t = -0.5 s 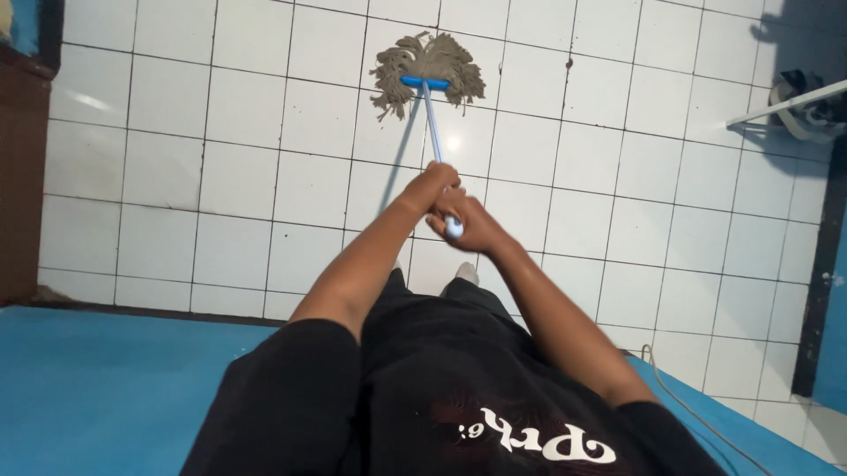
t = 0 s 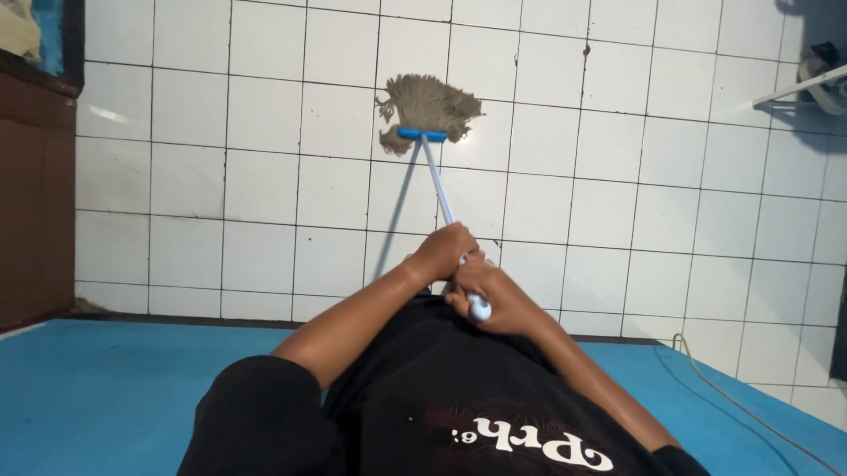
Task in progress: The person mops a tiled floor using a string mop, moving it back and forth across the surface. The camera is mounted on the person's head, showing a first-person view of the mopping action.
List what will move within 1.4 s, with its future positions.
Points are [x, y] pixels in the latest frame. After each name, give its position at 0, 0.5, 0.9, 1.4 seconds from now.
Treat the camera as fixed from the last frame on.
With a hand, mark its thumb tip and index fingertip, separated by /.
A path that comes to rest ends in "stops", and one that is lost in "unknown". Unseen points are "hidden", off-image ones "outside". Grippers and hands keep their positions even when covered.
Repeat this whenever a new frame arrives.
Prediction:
string mop with blue handle: [430, 159] [421, 170] [418, 97] [413, 66]
left hand: [473, 254]/[470, 260] [469, 271]/[452, 269] [453, 178]/[452, 185] [444, 143]/[445, 147]
right hand: [451, 296]/[467, 304] [437, 317]/[457, 319] [430, 217]/[441, 215] [415, 186]/[432, 188]

